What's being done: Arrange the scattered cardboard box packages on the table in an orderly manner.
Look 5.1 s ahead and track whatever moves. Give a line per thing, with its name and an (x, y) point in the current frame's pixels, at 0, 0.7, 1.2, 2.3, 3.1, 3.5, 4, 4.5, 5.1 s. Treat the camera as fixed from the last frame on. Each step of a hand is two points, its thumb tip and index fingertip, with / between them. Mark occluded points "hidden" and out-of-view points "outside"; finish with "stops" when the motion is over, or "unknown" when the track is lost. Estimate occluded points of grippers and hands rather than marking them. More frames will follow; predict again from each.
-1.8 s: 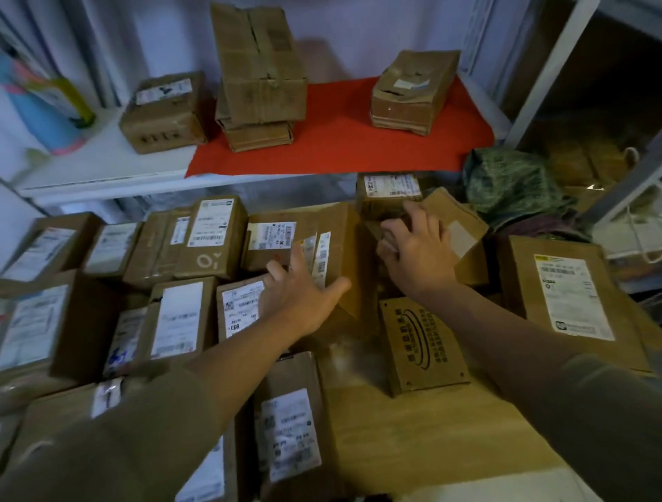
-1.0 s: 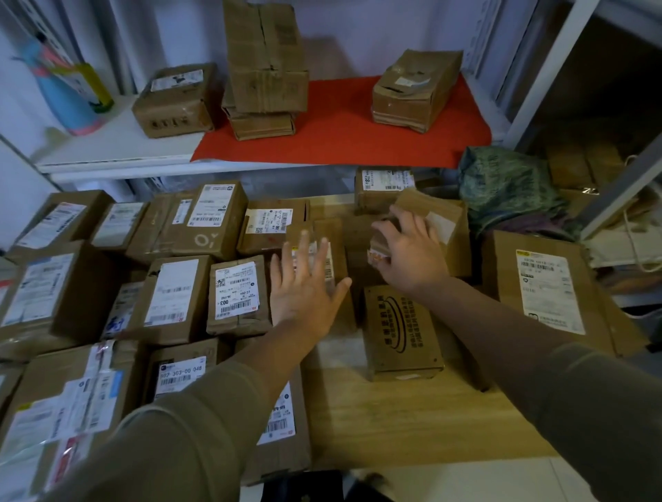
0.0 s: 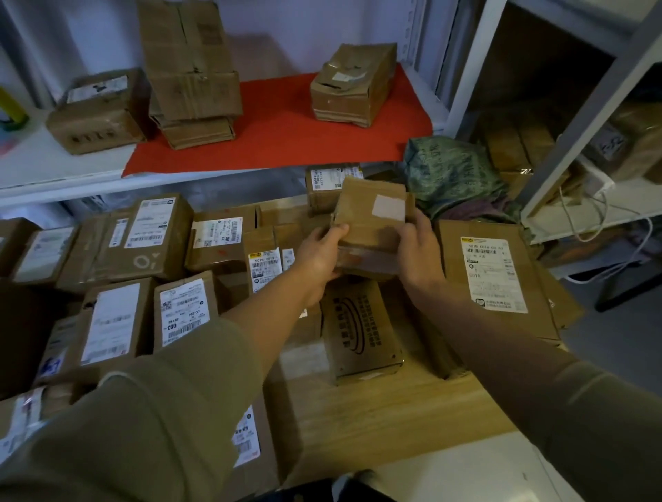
cardboard box with white and orange tape: (370, 223) (318, 203) (363, 212) (292, 421) (306, 423) (313, 421) (314, 412) (310, 415) (310, 415)
flat cardboard box with black printed logo: (360, 329) (360, 329) (360, 329) (360, 329) (360, 329) (361, 324) (373, 335) (375, 350) (320, 350)
left hand: (347, 222)/(345, 229) (287, 235)/(335, 242) (330, 260)/(364, 282) (245, 369)/(261, 391) (273, 403)/(265, 397) (321, 425)/(312, 360) (324, 447)/(336, 378) (312, 382)/(288, 336) (282, 367)/(296, 346)
right hand: (394, 223)/(395, 211) (339, 220)/(345, 209) (375, 216)/(345, 216) (288, 400)/(289, 399) (344, 369)/(349, 387) (342, 366)/(385, 318) (355, 361)/(402, 315) (414, 342)/(405, 342) (395, 348)/(342, 369)

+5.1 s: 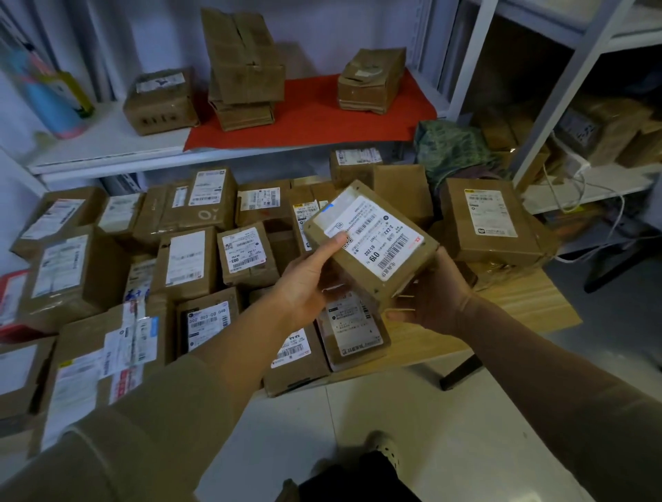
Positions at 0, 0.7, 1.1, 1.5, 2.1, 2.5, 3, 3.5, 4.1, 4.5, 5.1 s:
tall cardboard box with split label and yellow tag: (310, 215) (310, 215) (310, 215) (310, 215) (304, 219) (307, 218) (293, 213) (296, 210) (283, 215) (299, 201) (299, 201)
flat cardboard box with black printed logo: (370, 241) (415, 285) (407, 297) (412, 308) stops
left hand: (349, 241)/(349, 246) (357, 286)/(355, 291) (334, 288)/(332, 291) (296, 273)/(290, 269) (266, 258)/(259, 253) (271, 263)/(265, 262) (264, 265)/(261, 263) (264, 265)/(262, 267) (253, 230)/(249, 234) (310, 179)/(304, 174) (341, 154)/(333, 156)
right hand: (422, 242)/(382, 265) (439, 282)/(442, 292) (419, 309)/(429, 303) (323, 248)/(363, 222) (284, 242)/(316, 196) (286, 239)/(317, 196) (274, 229)/(300, 193) (278, 227)/(304, 194) (277, 210)/(300, 196) (332, 174)/(347, 168) (359, 162)/(373, 162)

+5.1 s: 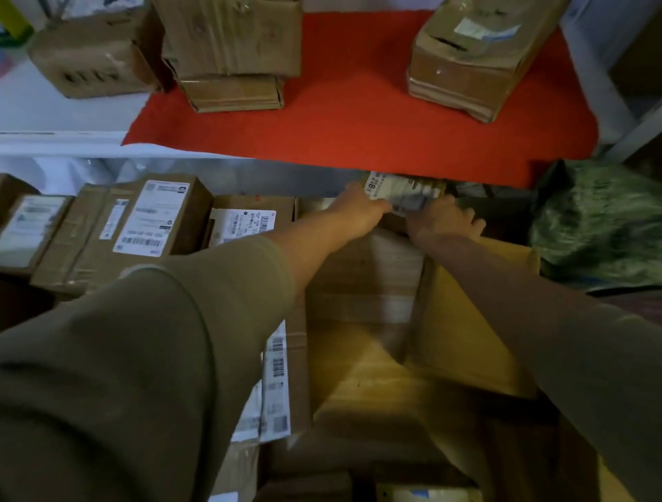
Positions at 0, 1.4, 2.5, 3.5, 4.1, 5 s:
small cardboard box with white label: (403, 197) (331, 222) stops
smooth cardboard box with blue-edged label: (476, 316) (463, 318) (412, 296) (357, 339) (355, 362) (356, 353)
cardboard box with yellow-cornered label: (628, 406) (628, 406) (628, 406) (628, 406) (628, 406) (594, 409)
left hand: (386, 199)/(373, 190) (425, 333)/(405, 310) (369, 292)/(375, 306) (310, 374)/(301, 331) outside/(391, 454) outside
right hand: (418, 207)/(443, 206) (460, 300)/(527, 291) (448, 313)/(463, 300) (406, 365)/(407, 335) outside/(470, 455) outside

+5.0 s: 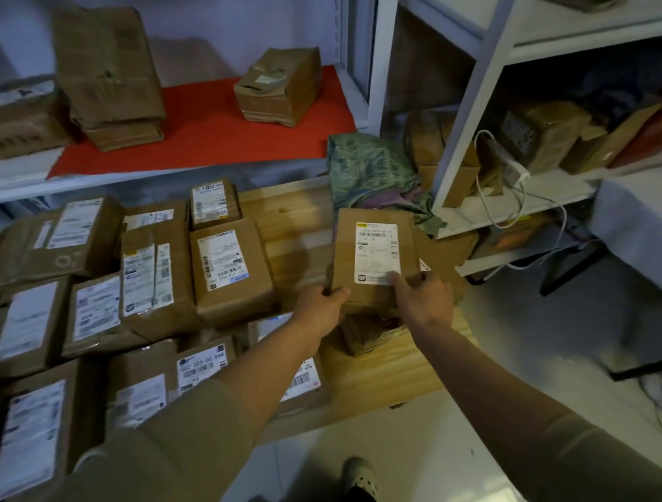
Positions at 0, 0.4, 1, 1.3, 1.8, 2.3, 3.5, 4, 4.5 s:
cardboard box with yellow-cornered label: (374, 259) (313, 248) (301, 213) (290, 209) (284, 211) stops
large oblong taped cardboard box: (398, 311) (398, 311) (398, 311) (398, 311) (398, 311) (398, 311) (399, 302) (374, 306) (370, 304)
left hand: (348, 288)/(345, 287) (280, 275)/(280, 276) (236, 257)/(234, 249) (242, 254)/(242, 255) (245, 263)/(243, 263) (263, 262)/(259, 262) (355, 297)/(355, 307) (350, 272)/(341, 246) (337, 386)/(302, 304)
right hand: (384, 267)/(412, 276) (347, 254)/(357, 247) (322, 194)/(327, 188) (308, 190)/(311, 185) (301, 218)/(293, 211) (295, 231)/(290, 229) (423, 266)/(457, 270) (408, 271)/(448, 280) (360, 348)/(369, 267)

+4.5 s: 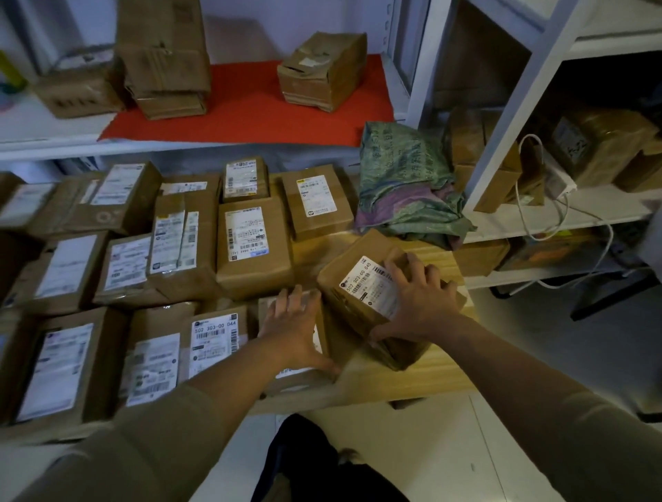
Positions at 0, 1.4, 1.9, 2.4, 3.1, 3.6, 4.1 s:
cardboard box with white and orange tape: (216, 340) (216, 340) (216, 340) (216, 340) (211, 355) (222, 348) (219, 344)
flat cardboard box with black printed logo: (294, 342) (294, 363) (294, 365) (294, 362) (294, 360) (292, 362) (289, 363)
large oblong taped cardboard box: (385, 295) (352, 261) (349, 275) (346, 269) (338, 267) stops
left hand: (340, 370)/(317, 286) (297, 411)/(331, 338) (298, 412)/(332, 339) (305, 410)/(325, 331) (283, 416)/(276, 329) (227, 386)/(242, 323) (208, 400)/(216, 336)
right hand: (369, 336)/(389, 258) (319, 285)/(363, 242) (347, 307)/(343, 235) (360, 264)/(397, 243) (312, 292)/(319, 238) (261, 373)/(251, 317) (266, 407)/(234, 345)

